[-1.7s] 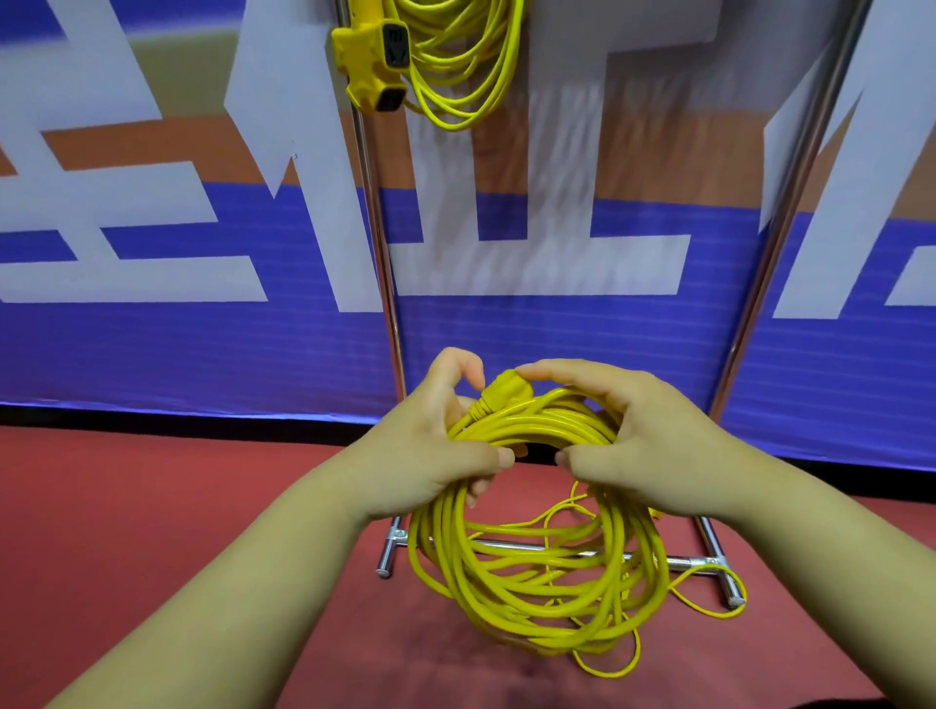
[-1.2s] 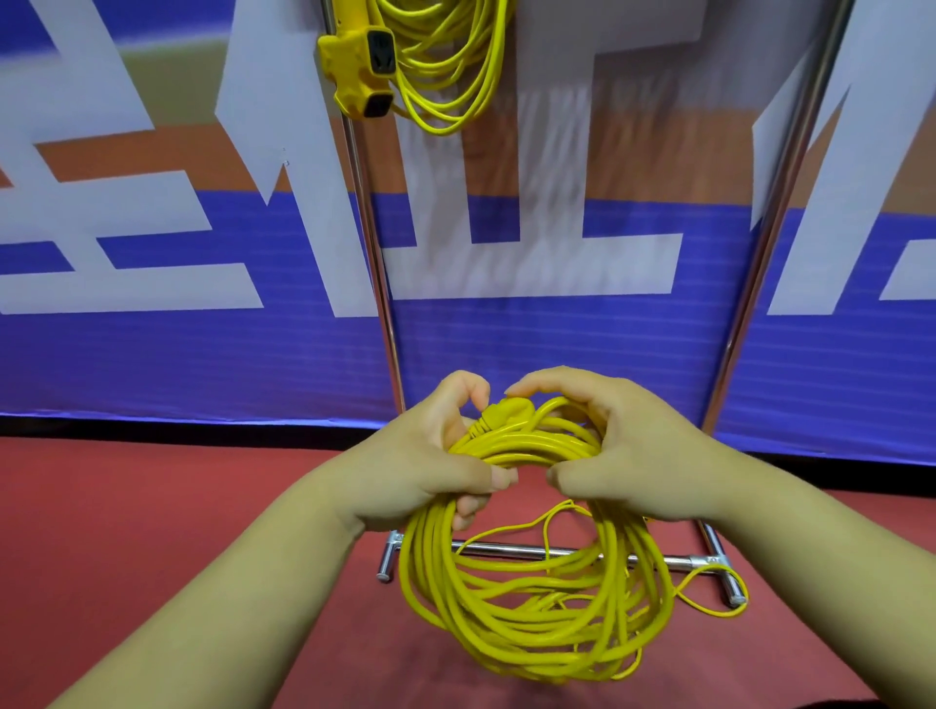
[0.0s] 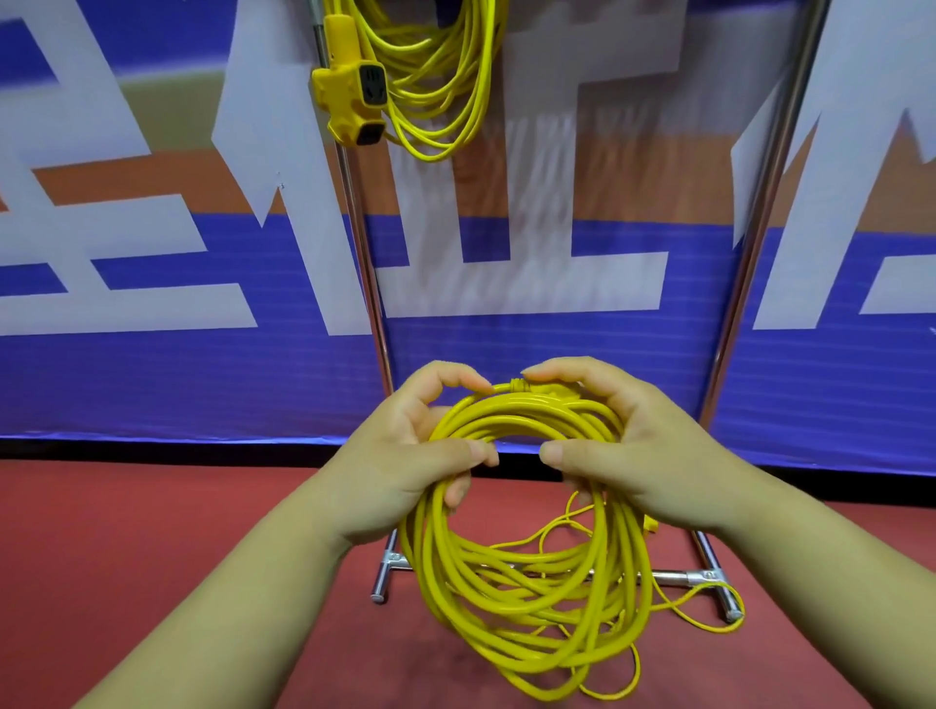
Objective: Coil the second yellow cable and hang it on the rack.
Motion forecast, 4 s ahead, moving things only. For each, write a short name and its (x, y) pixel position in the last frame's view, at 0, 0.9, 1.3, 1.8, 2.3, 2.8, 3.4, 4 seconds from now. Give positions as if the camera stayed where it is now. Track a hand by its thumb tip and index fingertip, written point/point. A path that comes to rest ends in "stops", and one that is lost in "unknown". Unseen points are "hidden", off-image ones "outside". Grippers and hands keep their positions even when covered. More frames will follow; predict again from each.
yellow extension cable: (526, 534) (516, 510) (512, 517) (518, 513) (534, 541) (503, 454) (507, 433) (519, 464)
left hand: (495, 452)/(492, 393) (480, 447)/(473, 343) (470, 462)/(487, 377) (468, 433)/(477, 383) (488, 474)/(511, 443) (413, 336)/(416, 322) (459, 405)/(450, 309) (488, 437)/(464, 330)
right hand: (544, 451)/(527, 377) (552, 412)/(551, 383) (534, 445)/(551, 400) (545, 433)/(526, 354) (535, 450)/(505, 405) (553, 440)/(545, 315) (574, 352)/(561, 300) (549, 384)/(534, 358)

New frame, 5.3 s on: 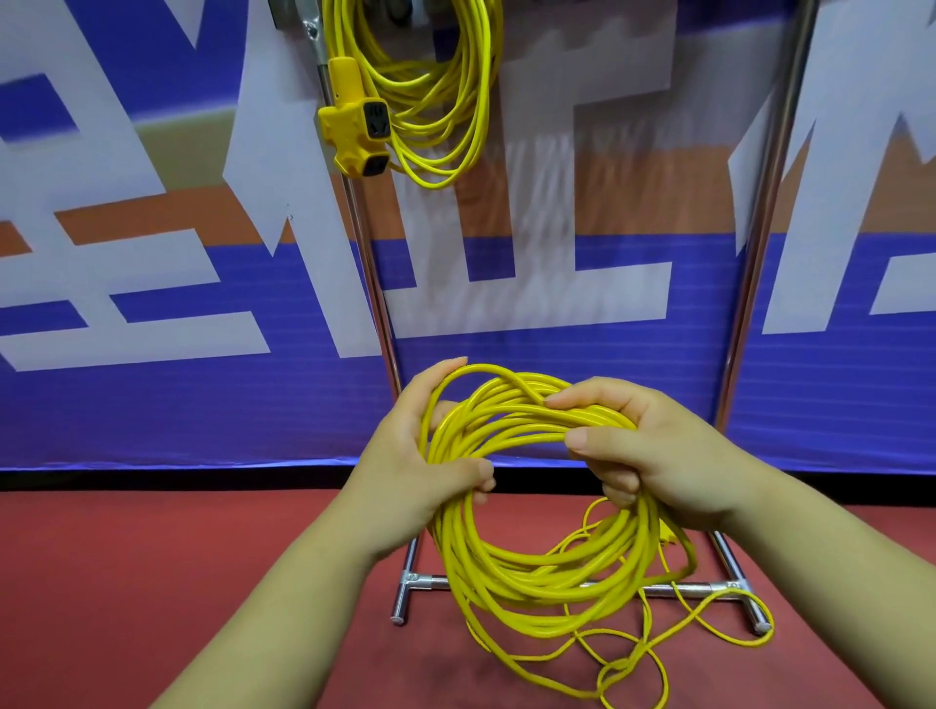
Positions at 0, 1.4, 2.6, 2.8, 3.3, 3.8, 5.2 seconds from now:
yellow extension cable: (541, 504) (531, 511) (544, 518) (546, 504) (551, 519) (560, 522) (384, 473)
left hand: (491, 469)/(473, 362) (501, 441)/(516, 390) (506, 447)/(528, 395) (508, 445)/(522, 390) (522, 491)/(533, 395) (533, 474)/(553, 449) (363, 425)/(376, 406)
right hand: (557, 448)/(542, 410) (545, 458)/(537, 391) (555, 390)/(534, 384) (556, 389)/(541, 380) (554, 391)/(538, 393) (553, 395)/(542, 388) (546, 481)/(562, 486)

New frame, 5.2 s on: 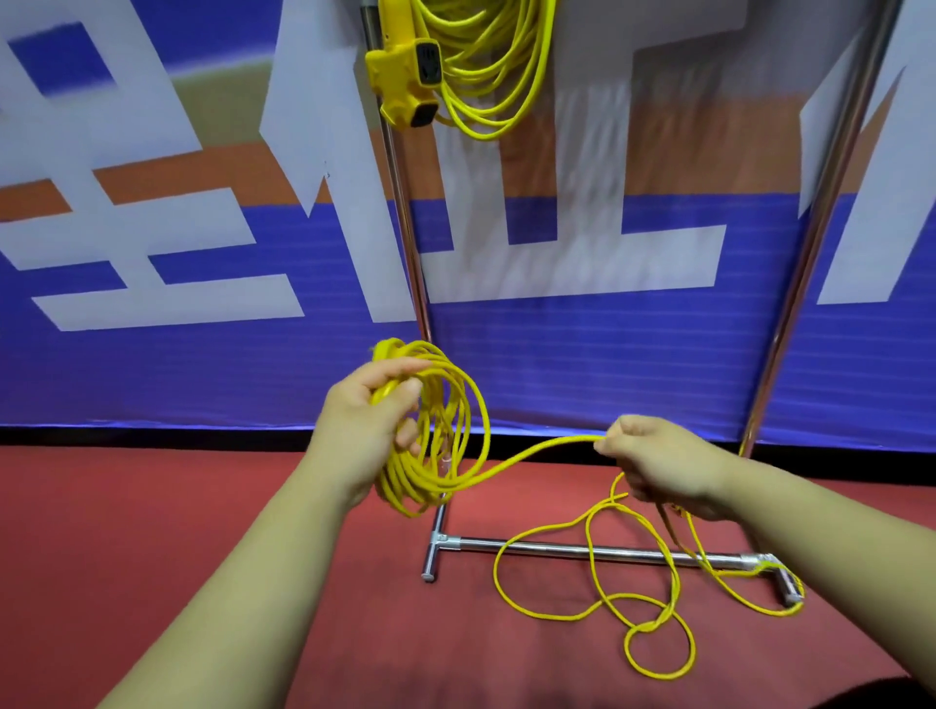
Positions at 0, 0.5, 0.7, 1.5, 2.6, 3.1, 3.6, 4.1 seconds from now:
yellow extension cable: (434, 431) (550, 494) (578, 491) (442, 436) (560, 462) (491, 419) (421, 441) (438, 438)
left hand: (415, 383)/(429, 364) (571, 440)/(580, 414) (595, 446)/(600, 435) (420, 380)/(425, 358) (543, 390)/(535, 353) (453, 360)/(443, 321) (390, 381)/(369, 339) (434, 397)/(453, 367)
right hand: (595, 445)/(612, 451) (600, 416)/(592, 417) (610, 411)/(601, 406) (649, 399)/(645, 408) (586, 426)/(562, 417) (566, 473)/(569, 456) (583, 522)/(584, 508) (586, 436)/(591, 434)

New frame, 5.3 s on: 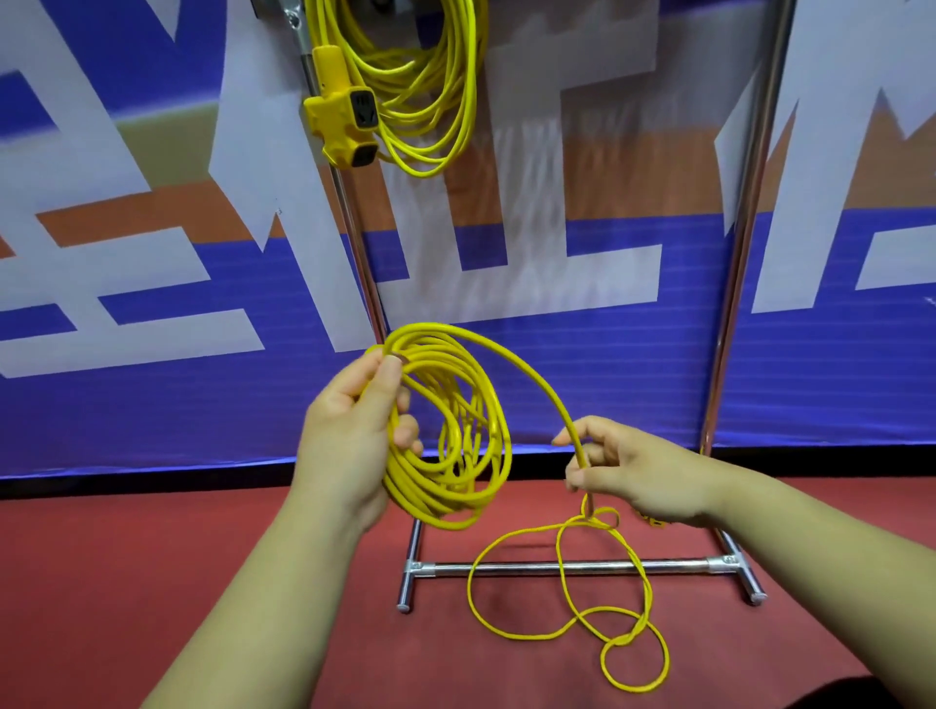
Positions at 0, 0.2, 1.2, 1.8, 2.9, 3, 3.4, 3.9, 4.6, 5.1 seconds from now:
yellow extension cable: (446, 428) (409, 434) (470, 485) (524, 513) (390, 448) (376, 452) (355, 467) (369, 460) (473, 545) (526, 529)
left hand: (396, 358)/(409, 363) (358, 368)/(373, 377) (446, 414)/(451, 389) (490, 412)/(498, 378) (344, 394)/(315, 375) (321, 391)/(294, 368) (298, 404)/(291, 380) (322, 391)/(327, 372) (499, 498)/(513, 487) (545, 480)/(552, 464)
right hand: (567, 480)/(553, 450) (559, 462)/(562, 453) (573, 427)/(567, 423) (561, 414)/(536, 413) (498, 534)/(514, 525) (498, 539)/(525, 538) (512, 541)/(544, 542) (532, 505)/(553, 516) (574, 479)/(558, 473) (597, 461)/(586, 456)

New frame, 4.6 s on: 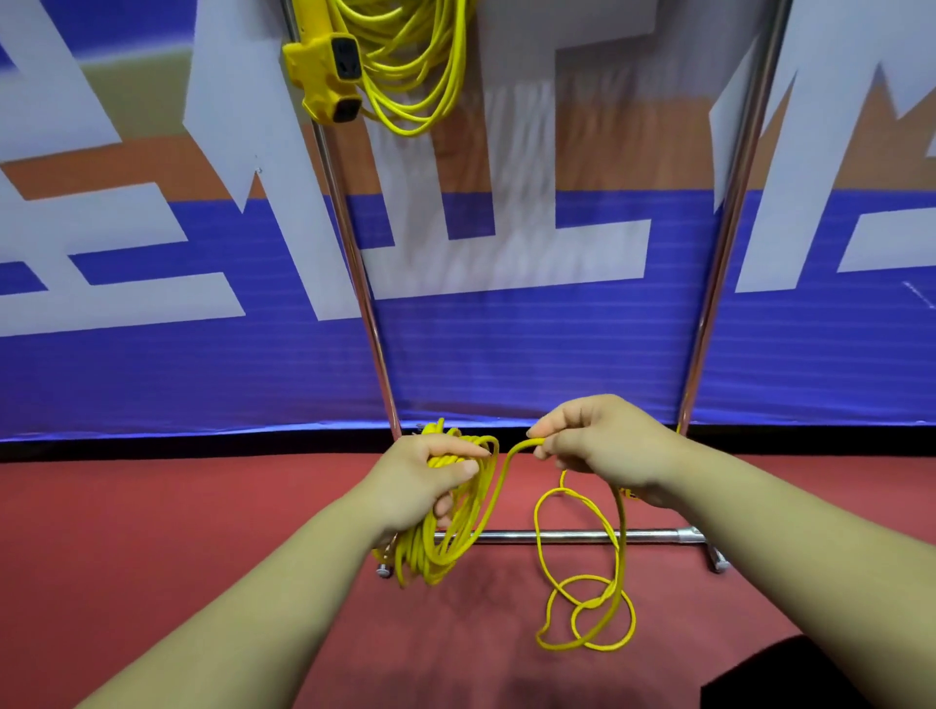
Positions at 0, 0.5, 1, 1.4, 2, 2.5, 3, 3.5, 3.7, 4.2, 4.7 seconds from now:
yellow extension cable: (449, 509) (502, 494) (507, 465) (445, 458) (413, 415) (451, 430) (500, 468) (520, 486) (531, 486) (546, 478) (484, 418)
left hand: (476, 465)/(490, 454) (522, 448)/(530, 433) (512, 407)/(512, 396) (442, 394)/(446, 382) (386, 358)/(391, 340) (420, 355)/(437, 340) (494, 405)/(524, 381) (536, 443)/(530, 388) (533, 445)/(529, 394) (533, 413)/(524, 380) (461, 363)/(426, 316)
right hand: (551, 447)/(535, 441) (574, 430)/(563, 425) (578, 408)/(579, 412) (567, 413)/(561, 420) (566, 394)/(560, 405) (583, 404)/(576, 405) (579, 396)/(568, 378) (578, 405)/(574, 394) (571, 398)/(567, 393) (568, 381)/(557, 376) (541, 448)/(567, 427)

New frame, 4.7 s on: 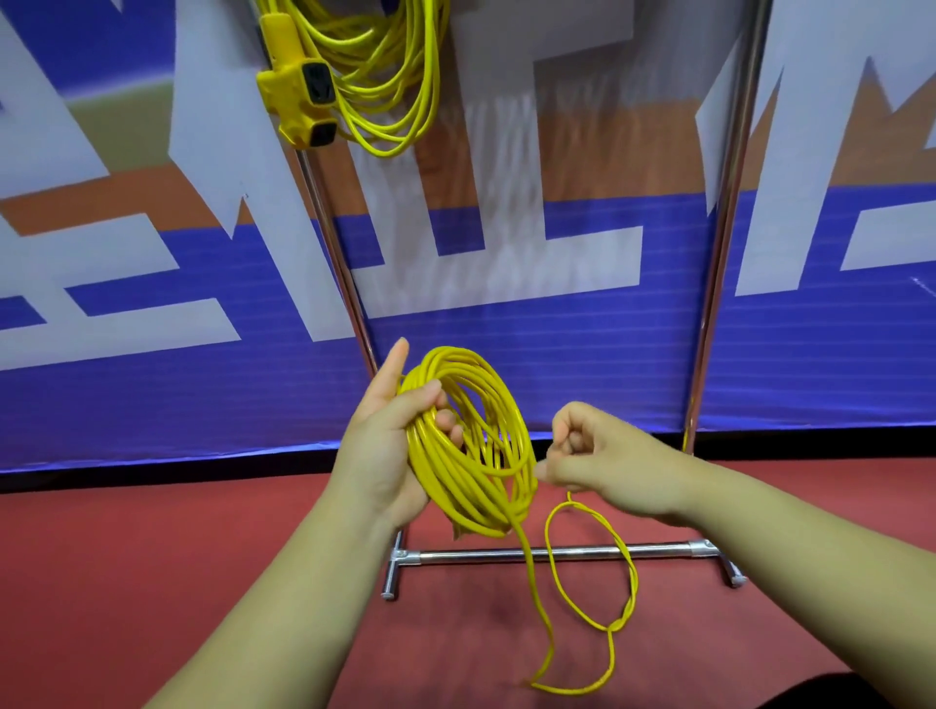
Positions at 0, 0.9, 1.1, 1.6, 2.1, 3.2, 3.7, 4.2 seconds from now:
yellow extension cable: (471, 443) (329, 454) (344, 461) (420, 533) (426, 446) (473, 499) (508, 509) (532, 491)
left hand: (444, 388)/(408, 339) (273, 389)/(268, 361) (303, 398)/(307, 370) (468, 473)/(481, 443) (400, 373)/(412, 365) (476, 441)/(487, 404) (518, 469)/(509, 401) (537, 446)/(519, 389)
right hand: (529, 474)/(557, 450) (485, 561)/(508, 571) (496, 529)/(526, 529) (499, 444)/(495, 448) (562, 479)/(568, 474) (563, 430)/(556, 415) (561, 402)/(557, 389) (547, 386)/(546, 382)

